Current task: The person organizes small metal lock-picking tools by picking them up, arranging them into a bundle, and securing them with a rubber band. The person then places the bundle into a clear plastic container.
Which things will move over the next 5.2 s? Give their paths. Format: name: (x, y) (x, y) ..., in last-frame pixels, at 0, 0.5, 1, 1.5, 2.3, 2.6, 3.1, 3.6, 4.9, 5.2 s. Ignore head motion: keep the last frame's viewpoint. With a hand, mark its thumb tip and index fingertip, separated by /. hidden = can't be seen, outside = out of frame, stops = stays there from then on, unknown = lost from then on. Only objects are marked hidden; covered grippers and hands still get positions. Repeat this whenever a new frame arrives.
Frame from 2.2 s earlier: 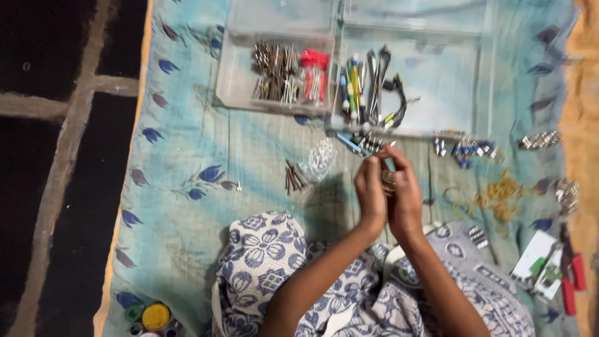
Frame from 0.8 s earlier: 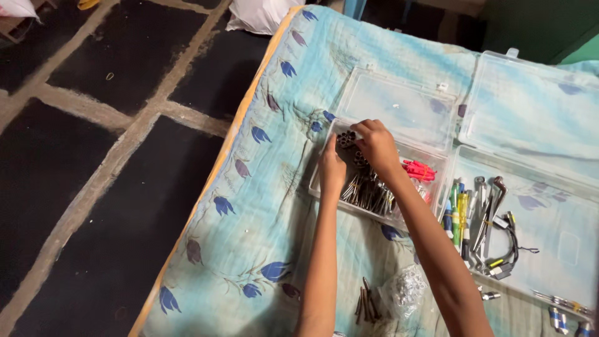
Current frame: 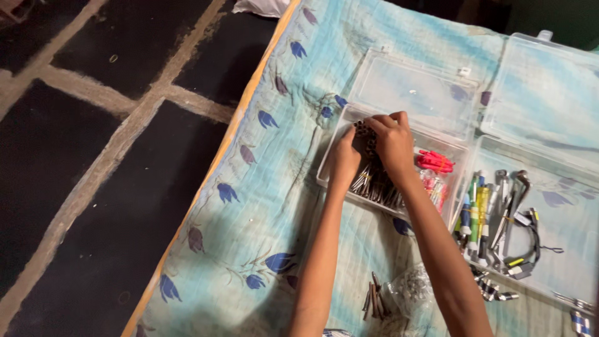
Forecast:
banded bundle of large metal sockets: (361, 130) (357, 140) hidden hidden (389, 140) stops
bunch of small metal socket bits: (490, 287) (490, 287) (490, 287) (490, 287) (492, 301) (495, 302) (484, 298) (481, 290) (469, 291) (538, 316)
left hand: (350, 145)/(352, 125) (348, 149)/(350, 127) (354, 156)/(349, 127) (348, 149)/(362, 124) (471, 303)/(465, 288) (470, 288)/(455, 277) (461, 292)/(452, 277) (455, 290)/(463, 282) (457, 289)/(446, 283) (529, 295)/(520, 288)
right hand: (378, 134)/(365, 120) (367, 144)/(357, 122) (368, 151)/(357, 127) (547, 265)/(547, 226) (499, 320)/(500, 297) (515, 313)/(519, 307) (484, 303)/(509, 293) (468, 288)/(488, 285) (467, 290)/(474, 289) (528, 309)/(513, 315)

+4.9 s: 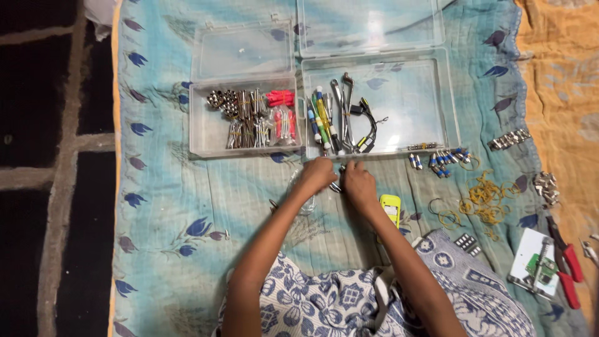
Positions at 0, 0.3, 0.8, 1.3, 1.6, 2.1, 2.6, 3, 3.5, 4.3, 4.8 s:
bunch of small metal socket bits: (342, 172) (373, 162) (396, 96) (392, 105) (394, 113) (394, 112) (390, 112) (386, 111) (385, 110) (379, 111) (381, 116)
left hand: (334, 176)/(327, 176) (363, 151)/(359, 150) (383, 109)/(380, 109) (383, 111)/(380, 107) (382, 113)/(381, 112) (375, 115)/(384, 107) (383, 114)/(383, 108) (384, 114)/(380, 110) (379, 110)/(376, 108) (373, 110)/(371, 107) (378, 119)/(379, 114)
right hand: (348, 173)/(352, 170) (374, 162)/(371, 173) (400, 105)/(400, 101) (398, 114)/(399, 104) (404, 119)/(406, 108) (405, 121)/(407, 105) (394, 119)/(397, 108) (390, 120)/(390, 105) (390, 118)/(390, 104) (385, 118)/(391, 112) (385, 123)/(385, 113)

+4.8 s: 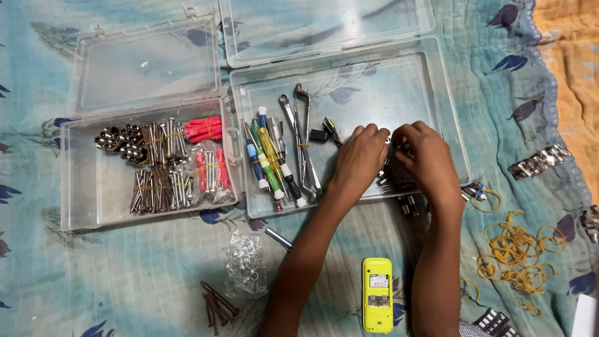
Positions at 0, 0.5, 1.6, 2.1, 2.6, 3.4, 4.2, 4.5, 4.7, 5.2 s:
left hand: (386, 145)/(386, 136) (388, 149)/(386, 142) (383, 150)/(382, 142) (381, 151)/(382, 142) (373, 157)/(372, 132) (365, 145)/(356, 144) (370, 142)/(369, 142) (369, 141)/(372, 139) (373, 146)/(371, 140) (377, 182)/(379, 185)
right hand: (397, 152)/(397, 138) (399, 149)/(399, 137) (404, 145)/(394, 135) (415, 172)/(408, 149) (410, 170)/(413, 166) (401, 161)/(406, 149) (422, 161)/(431, 144) (414, 162)/(419, 152) (412, 161)/(416, 151) (407, 163)/(408, 151)

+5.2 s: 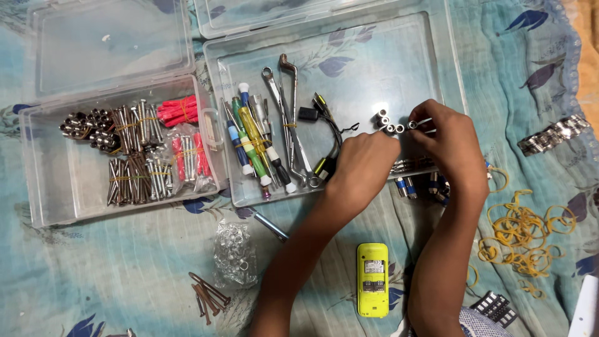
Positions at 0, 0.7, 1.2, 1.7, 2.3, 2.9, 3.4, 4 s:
bunch of small metal socket bits: (391, 124) (394, 124) (388, 124) (397, 123) (400, 126) (396, 127) (396, 128) (397, 135)
left hand: (378, 154)/(381, 157) (385, 145)/(383, 135) (371, 103)/(368, 91) (396, 111)/(391, 98) (390, 119)/(391, 107) (392, 122)/(390, 112) stops
right hand: (413, 132)/(414, 118) (449, 151)/(451, 114) (440, 130)/(453, 103) (461, 108)/(452, 84) (406, 117)/(409, 105) (399, 121)/(399, 107) (398, 122)/(396, 106) (409, 118)/(400, 107)

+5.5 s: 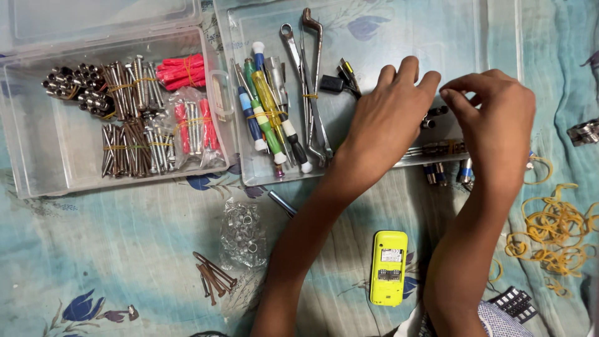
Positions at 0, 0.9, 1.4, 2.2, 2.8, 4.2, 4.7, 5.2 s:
bunch of small metal socket bits: (431, 114) (428, 111) (428, 113) (429, 117) (434, 116) (432, 116) (432, 116) (451, 119)
left hand: (405, 115)/(428, 82) (402, 103)/(420, 75) (395, 107)/(412, 66) (397, 113)/(410, 92) (408, 114)/(421, 103) (404, 116)/(418, 105) (405, 115)/(419, 105) (416, 113)/(435, 89)
right hand: (450, 97)/(453, 88) (444, 88)/(452, 74) (445, 99)/(452, 87) (445, 138)/(456, 95) (431, 134)/(438, 109) (430, 136)/(433, 107) (430, 137)/(433, 108) (497, 150)/(522, 103)

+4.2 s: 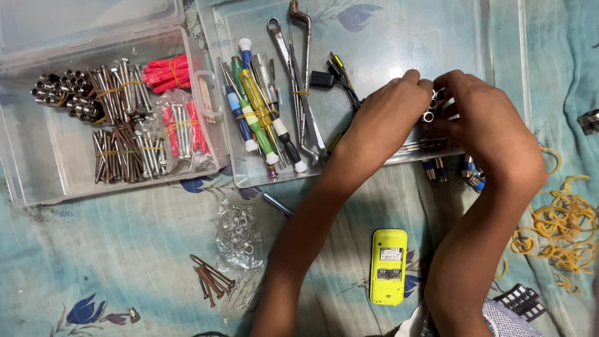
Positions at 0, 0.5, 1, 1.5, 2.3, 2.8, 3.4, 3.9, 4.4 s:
bunch of small metal socket bits: (433, 104) (433, 104) (452, 108) stops
yellow rubber band: hidden hidden hidden (561, 184) (559, 159) (439, 132) (432, 124) (457, 127) (445, 122)
left hand: (405, 103)/(420, 91) (406, 103)/(421, 91) (417, 100)/(438, 74) (519, 203)/(540, 194) (570, 190)/(573, 143) (435, 119)/(430, 116) (399, 106)/(422, 79) (459, 133)/(454, 120) (441, 132)/(439, 125)
right hand: (433, 125)/(436, 93) (433, 125)/(436, 94) (505, 138)/(533, 86) (572, 199)/(593, 196) (567, 166)/(583, 166) (468, 125)/(460, 128) (462, 101)/(469, 105) (469, 118)/(469, 122) (461, 119)/(469, 119)

